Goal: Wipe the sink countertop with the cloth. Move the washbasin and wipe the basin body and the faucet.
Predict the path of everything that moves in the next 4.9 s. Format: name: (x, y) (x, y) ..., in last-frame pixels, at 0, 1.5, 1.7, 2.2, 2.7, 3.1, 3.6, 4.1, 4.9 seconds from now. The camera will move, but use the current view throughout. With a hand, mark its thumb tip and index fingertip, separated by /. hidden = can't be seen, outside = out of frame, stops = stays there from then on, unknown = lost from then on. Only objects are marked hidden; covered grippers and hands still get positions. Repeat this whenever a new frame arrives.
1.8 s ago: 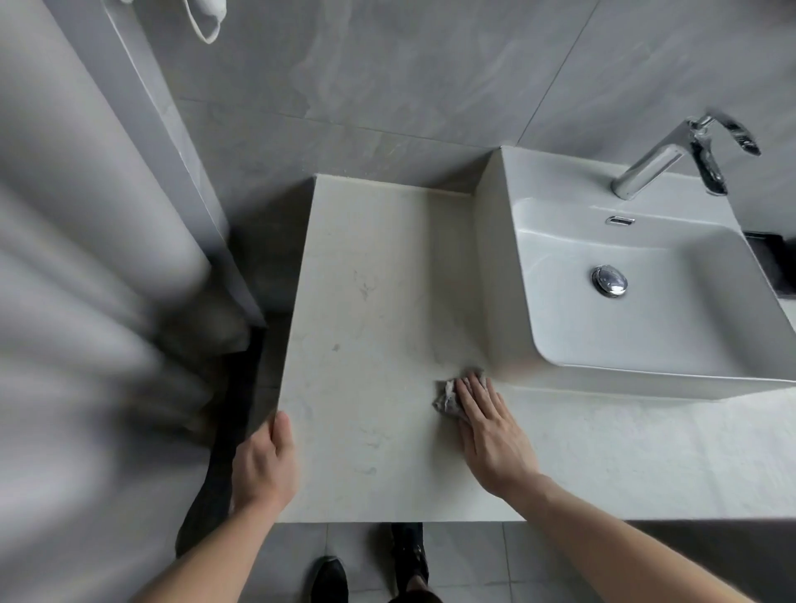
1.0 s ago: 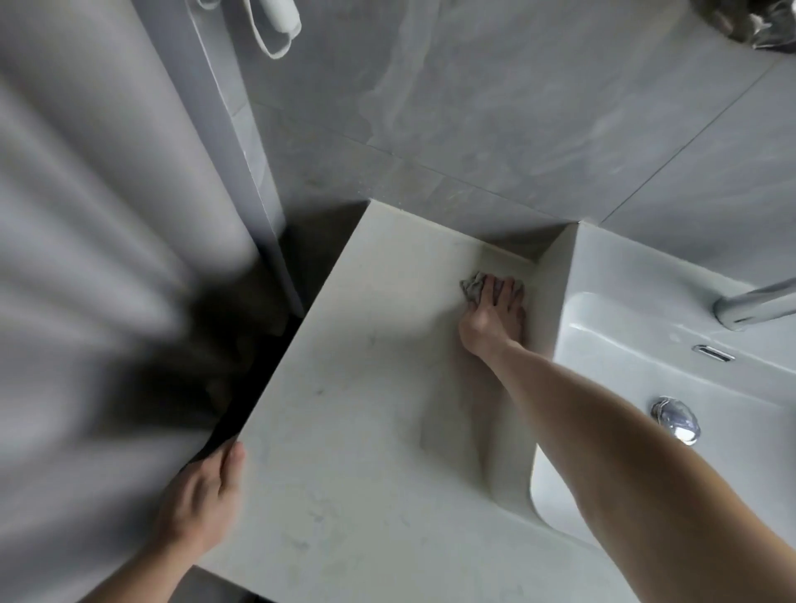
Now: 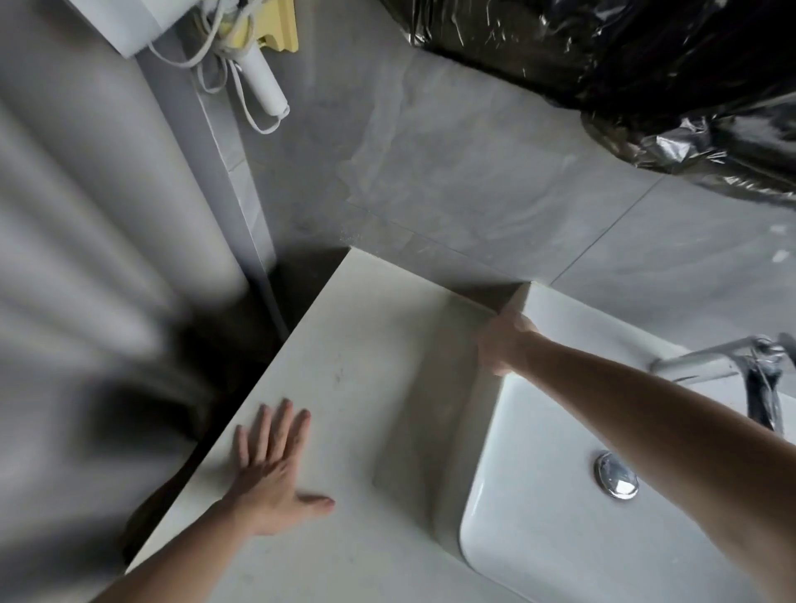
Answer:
small grey cloth: hidden hidden hidden (458, 579) outside outside outside outside outside
left hand: (335, 499)/(297, 407) (327, 505)/(296, 412) (319, 503)/(306, 416) (462, 490)/(457, 436) (476, 506)/(480, 440) (470, 505)/(477, 439) (468, 515)/(480, 439) (471, 511)/(472, 440) (457, 503)/(465, 435)
right hand: (495, 352)/(493, 343) (462, 470)/(464, 456) (438, 566)/(436, 563) (456, 590)/(469, 564) outside outside outside outside outside

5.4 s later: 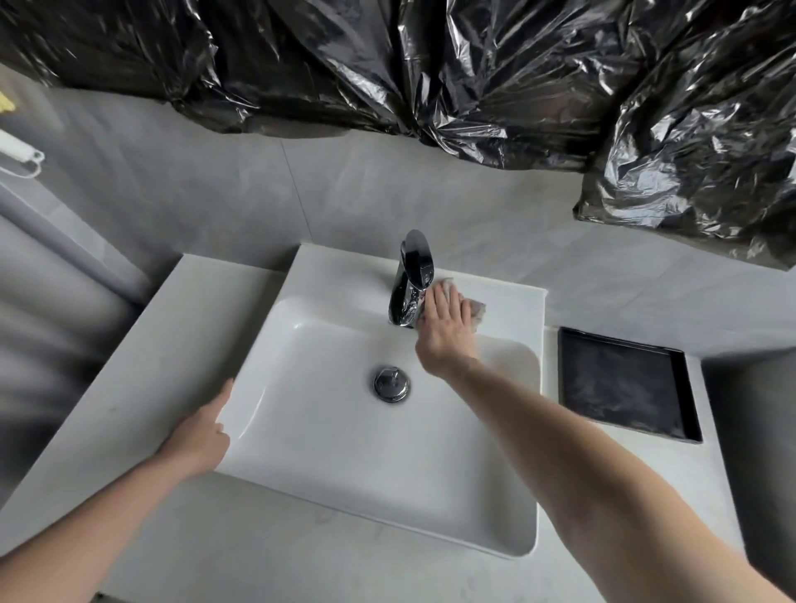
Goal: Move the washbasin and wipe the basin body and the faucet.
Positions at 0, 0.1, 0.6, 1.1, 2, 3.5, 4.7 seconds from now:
small grey cloth: (465, 306) (463, 305) (508, 321) (343, 297) (331, 272) (266, 476) (483, 537)
right hand: (429, 324)/(436, 288) (432, 326)/(437, 290) (502, 334)/(523, 315) (327, 310)/(329, 289) (322, 285)/(336, 265) (279, 481)/(270, 506) (494, 533)/(490, 549)

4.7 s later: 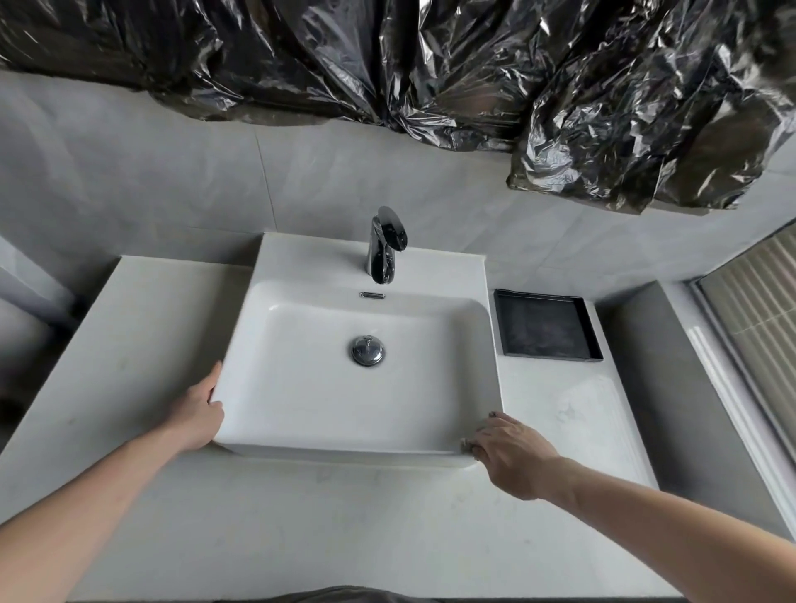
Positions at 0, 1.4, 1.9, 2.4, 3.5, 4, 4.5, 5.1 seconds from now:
small grey cloth: (470, 445) (446, 307) (329, 284) (444, 281) (489, 341) (500, 421) (378, 453) (305, 407)
left hand: (212, 403)/(219, 360) (215, 402)/(225, 361) (216, 403)/(227, 360) (218, 403)/(229, 358) (217, 403)/(228, 358) (215, 404)/(226, 360) (215, 403)/(222, 359) (215, 408)/(238, 383)
right hand: (478, 438)/(476, 454) (443, 306)/(440, 307) (332, 289)/(324, 281) (443, 283)/(442, 274) (491, 350)/(489, 342) (514, 446)/(504, 425) (402, 480)/(371, 448) (347, 380)/(318, 362)

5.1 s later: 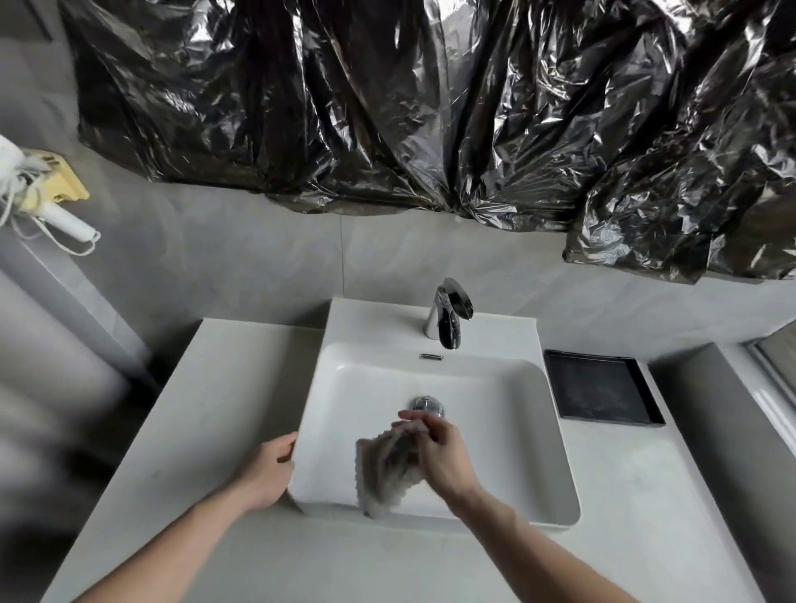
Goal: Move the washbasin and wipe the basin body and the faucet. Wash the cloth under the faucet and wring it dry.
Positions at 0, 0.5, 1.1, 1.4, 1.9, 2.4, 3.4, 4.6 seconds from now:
small grey cloth: (386, 469) (445, 289) (448, 294) (449, 293) (444, 314) (399, 363) (399, 407) (459, 387)
left hand: (298, 467)/(319, 443) (290, 460)/(298, 420) (293, 455)/(297, 416) (293, 454)/(295, 415) (292, 454)/(296, 415) (305, 435)/(312, 395) (421, 364)/(406, 378) (439, 360)/(436, 368)
right hand: (424, 442)/(397, 424) (445, 289)/(441, 287) (456, 303)/(451, 288) (461, 304)/(453, 286) (448, 342)/(448, 314) (426, 354)/(408, 350) (462, 309)/(454, 313) (464, 370)/(467, 380)

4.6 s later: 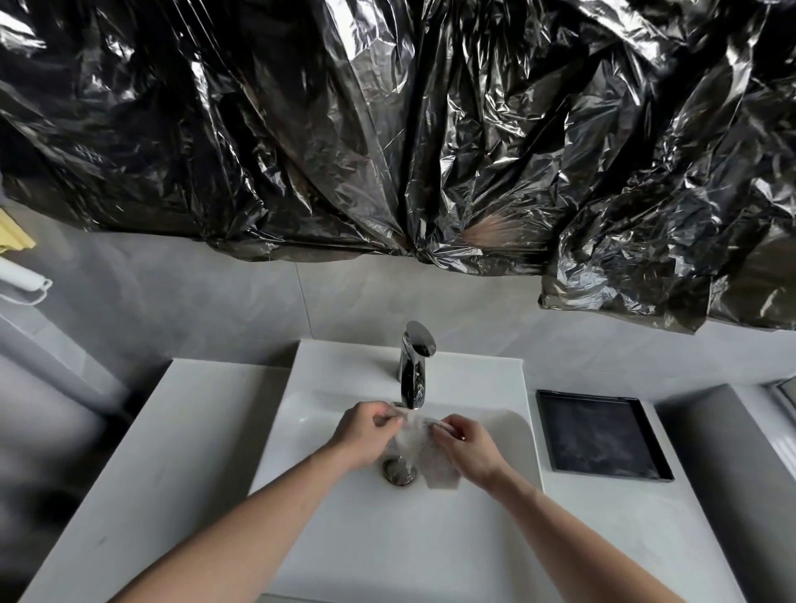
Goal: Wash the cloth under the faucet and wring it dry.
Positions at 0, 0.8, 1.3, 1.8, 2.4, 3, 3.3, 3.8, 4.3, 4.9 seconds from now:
small grey cloth: (425, 450) (412, 447) (407, 422) (406, 430) (404, 425) (422, 428) (419, 429) (397, 434) (425, 450) (403, 419)
left hand: (402, 419)/(400, 427) (400, 417)/(403, 418) (366, 429)/(360, 422) (396, 414)/(395, 424) (382, 438)/(386, 436) (406, 416)/(405, 428) (411, 411)/(396, 438) (381, 423)/(358, 443) (420, 432)/(419, 429) (398, 405)/(389, 411)
right hand: (433, 429)/(436, 440) (418, 432)/(422, 420) (418, 430)/(420, 436) (412, 442)/(419, 420) (405, 436)/(415, 445) (433, 428)/(438, 440) (429, 428)/(427, 424) (420, 417)/(415, 433) (429, 407)/(423, 424) (401, 436)/(410, 437)

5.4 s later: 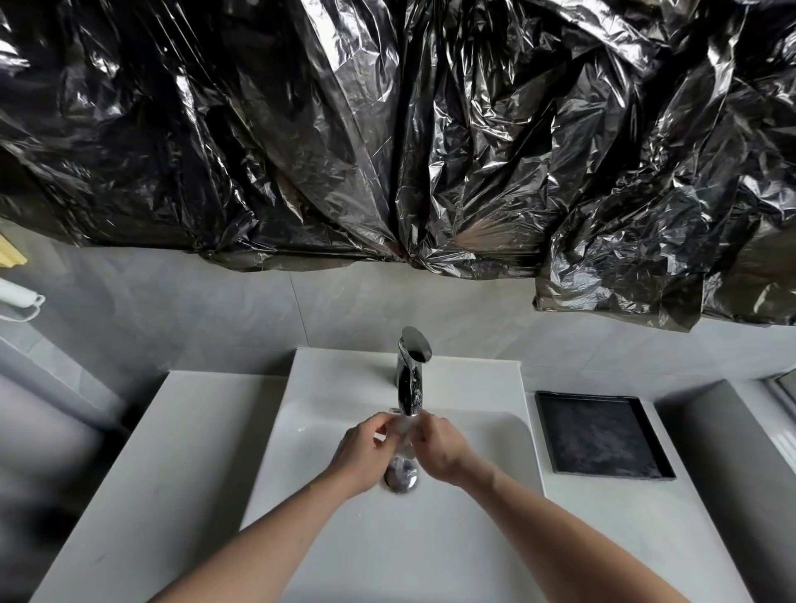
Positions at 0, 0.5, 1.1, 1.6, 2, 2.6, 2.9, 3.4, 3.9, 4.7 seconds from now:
small grey cloth: (404, 430) (411, 444) (401, 434) (409, 435) (412, 437) (411, 434) (401, 432) (398, 423) (414, 433) (394, 456)
left hand: (403, 426)/(406, 426) (402, 416)/(404, 439) (389, 432)/(373, 437) (399, 422)/(399, 429) (404, 417)/(400, 438) (407, 437)/(407, 425) (392, 427)/(394, 433) (382, 400)/(371, 434) (404, 425)/(402, 432) (369, 448)/(368, 450)
right hand: (416, 430)/(407, 442) (429, 434)/(427, 440) (410, 421)/(400, 448) (424, 429)/(410, 431) (428, 451)/(410, 432) (428, 415)/(408, 432) (407, 419)/(404, 438) (391, 428)/(401, 445) (417, 425)/(426, 446) (430, 416)/(417, 410)

